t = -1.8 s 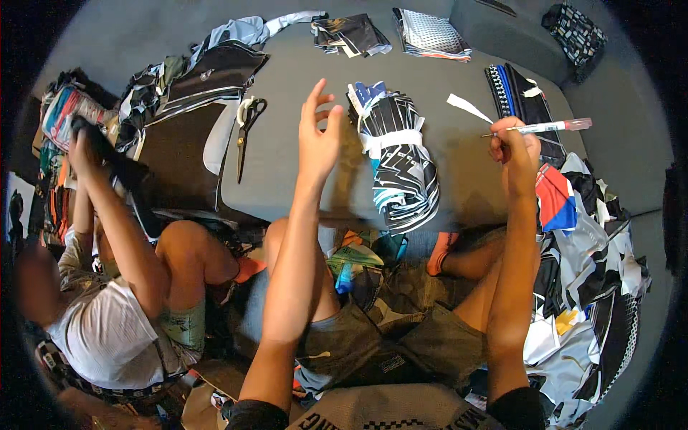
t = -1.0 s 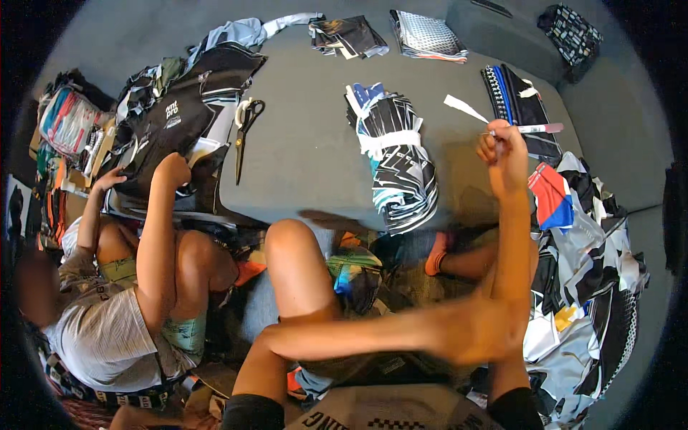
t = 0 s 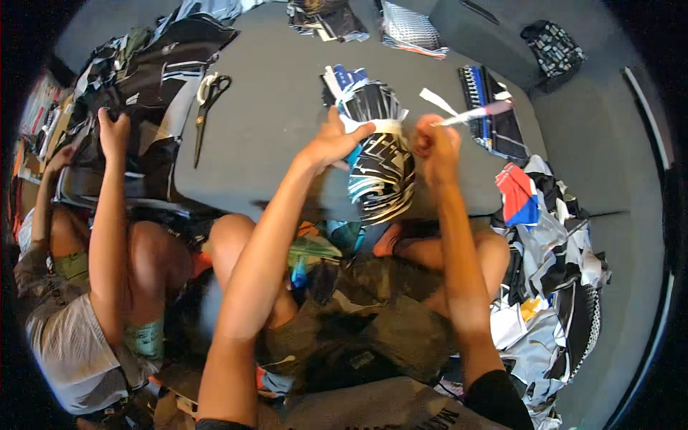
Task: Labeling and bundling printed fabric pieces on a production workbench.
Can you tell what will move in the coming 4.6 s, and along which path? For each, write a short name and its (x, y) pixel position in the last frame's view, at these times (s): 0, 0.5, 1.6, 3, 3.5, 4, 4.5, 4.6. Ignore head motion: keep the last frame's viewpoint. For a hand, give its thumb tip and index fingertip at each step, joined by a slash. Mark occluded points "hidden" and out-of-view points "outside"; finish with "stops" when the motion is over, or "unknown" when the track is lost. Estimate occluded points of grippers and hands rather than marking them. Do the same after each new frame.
white pen with pink cap: (471, 115) (486, 105) (456, 118) (475, 105) (440, 103) (447, 120) (446, 109) (445, 109)
left hand: (377, 129)/(347, 114) (387, 129)/(337, 109) (375, 124)/(374, 119) (354, 134)/(354, 133) (372, 128)/(373, 124) stops
right hand: (423, 124)/(416, 123) (451, 104)/(448, 106) (416, 112)/(410, 102) (441, 107)/(436, 104) (401, 118)/(395, 115) (405, 124)/(401, 122) stops

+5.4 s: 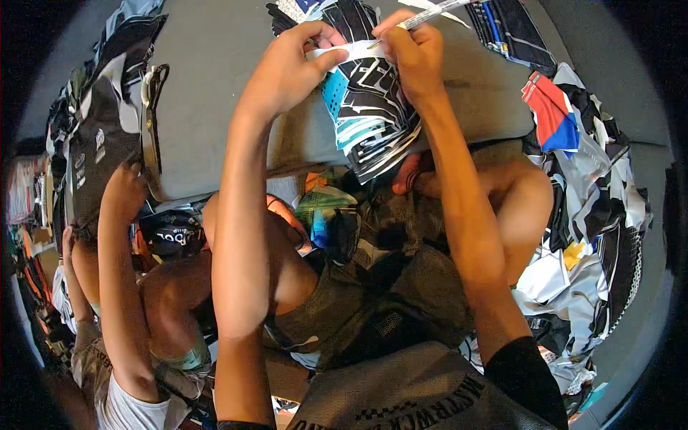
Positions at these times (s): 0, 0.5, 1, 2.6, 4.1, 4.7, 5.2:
white pen with pink cap: (432, 12) (421, 11) (414, 14) (422, 15) (411, 19) stops
left hand: (337, 58)/(337, 50) (335, 59)/(334, 57) (337, 58)/(333, 58) (333, 60)/(330, 58) (329, 63)/(324, 62) stops

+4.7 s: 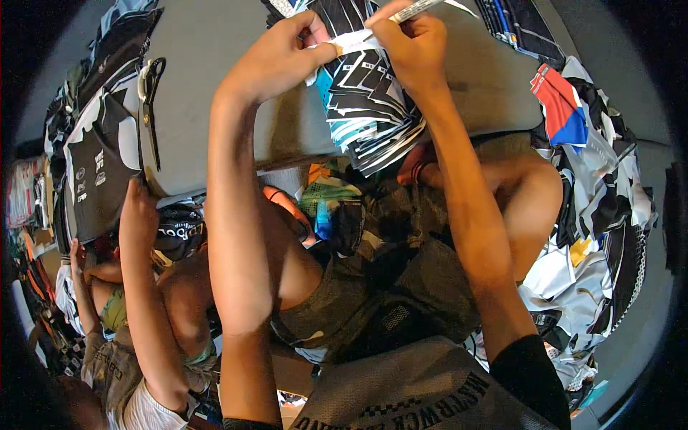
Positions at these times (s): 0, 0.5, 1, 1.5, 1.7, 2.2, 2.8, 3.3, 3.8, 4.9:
white pen with pink cap: (419, 6) (419, 8) (419, 7) (420, 9) (426, 8) (421, 11) (426, 10) (420, 11) (415, 11) (548, 7)
tied bundle of printed fabric: (359, 67) (359, 65) (359, 66) (360, 67) (359, 66) (360, 67) (358, 67) (358, 68) (358, 67) (325, 80)
left hand: (329, 52)/(324, 52) (328, 52)/(322, 53) (325, 52)/(321, 54) (324, 53)/(321, 53) (325, 53)/(322, 53) (324, 54)/(318, 55) (321, 55)/(318, 57) (321, 55)/(319, 56) (319, 56)/(316, 56) (316, 93)/(306, 60)
right hand: (374, 21)/(372, 25) (376, 24)/(373, 28) (376, 21)/(373, 26) (378, 22)/(376, 25) (377, 22)/(375, 25) (380, 23)/(378, 26) (380, 22)/(378, 26) (380, 26)/(378, 29) (379, 26)/(376, 27) outside

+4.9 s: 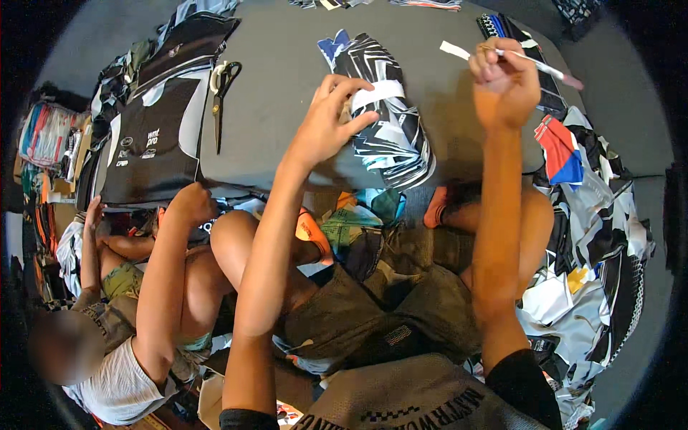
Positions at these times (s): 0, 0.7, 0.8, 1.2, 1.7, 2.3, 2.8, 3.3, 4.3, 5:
white pen with pink cap: (531, 62) (436, 52) (434, 55) (435, 57) (432, 55) (435, 54) (436, 56) (441, 57) (410, 64) (412, 58)
tied bundle of printed fabric: (381, 110) (379, 109) (379, 110) (378, 112) (378, 112) (379, 112) (379, 112) (378, 112) (355, 113) (356, 113)
left hand: (373, 118)/(369, 93) (374, 121)/(369, 92) (375, 120)/(370, 92) (376, 118)/(372, 92) (375, 119)/(371, 92) (377, 119)/(372, 92) (375, 118)/(371, 92) (373, 119)/(369, 93) (354, 118)/(348, 93) (357, 127)/(356, 89)
right hand: (506, 54)/(499, 44) (394, 83)/(386, 82) (394, 84)/(388, 83) (393, 84)/(389, 84) (391, 87)/(387, 87) (393, 85)/(390, 86) (395, 83)/(392, 84) (398, 82)/(395, 84) (391, 75)/(384, 71) (370, 91)/(363, 90)

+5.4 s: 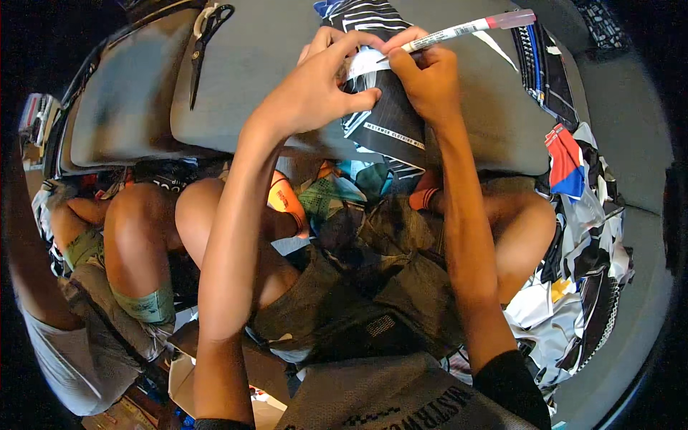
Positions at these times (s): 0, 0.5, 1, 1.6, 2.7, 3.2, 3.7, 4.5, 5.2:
white pen with pink cap: (456, 31) (457, 33) (458, 30) (457, 32) (418, 16) (405, 31) (445, 29) (425, 32) (423, 35)
tied bundle of printed fabric: (376, 82) (376, 81) (377, 81) (375, 83) (362, 81) stops
left hand: (366, 94)/(380, 49) (365, 89)/(379, 47) (366, 90)/(381, 49) (364, 92)/(377, 50) (373, 86)/(352, 53) stops
right hand: (394, 58)/(385, 56) (392, 58)/(384, 57) (396, 56)/(386, 56) (395, 58)/(387, 56) (377, 47)/(367, 48) (374, 50)/(369, 50) (384, 48)/(376, 46) (378, 52)/(371, 51) (385, 51)/(378, 49)

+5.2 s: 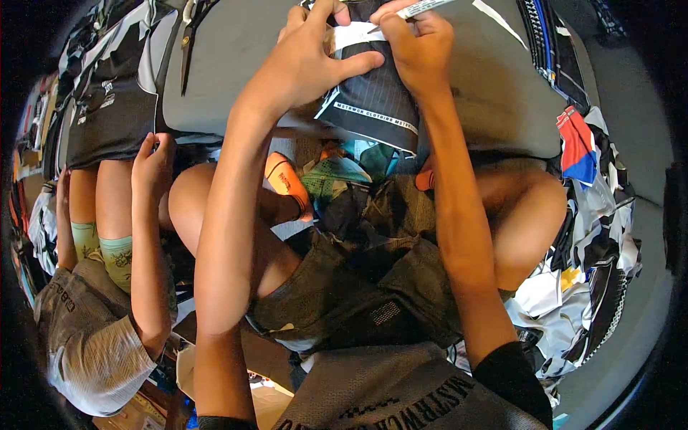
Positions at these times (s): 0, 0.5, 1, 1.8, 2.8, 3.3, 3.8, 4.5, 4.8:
white pen with pink cap: (426, 5) (430, 5) (459, 10) (452, 3) (452, 4) (454, 4) (451, 3) (447, 2) (458, 16)
left hand: (376, 58)/(348, 24) (375, 60)/(348, 24) (364, 64)/(338, 29) (363, 65)/(335, 30) (359, 67)/(331, 32) (363, 70)/(333, 32) (361, 69)/(332, 32) (352, 68)/(329, 32) (350, 68)/(327, 32)
right hand: (384, 23)/(377, 21) (383, 23)/(376, 21) (399, 20)/(387, 18) (380, 27)/(368, 26) (387, 23)/(373, 20) (390, 24)/(379, 23) unknown

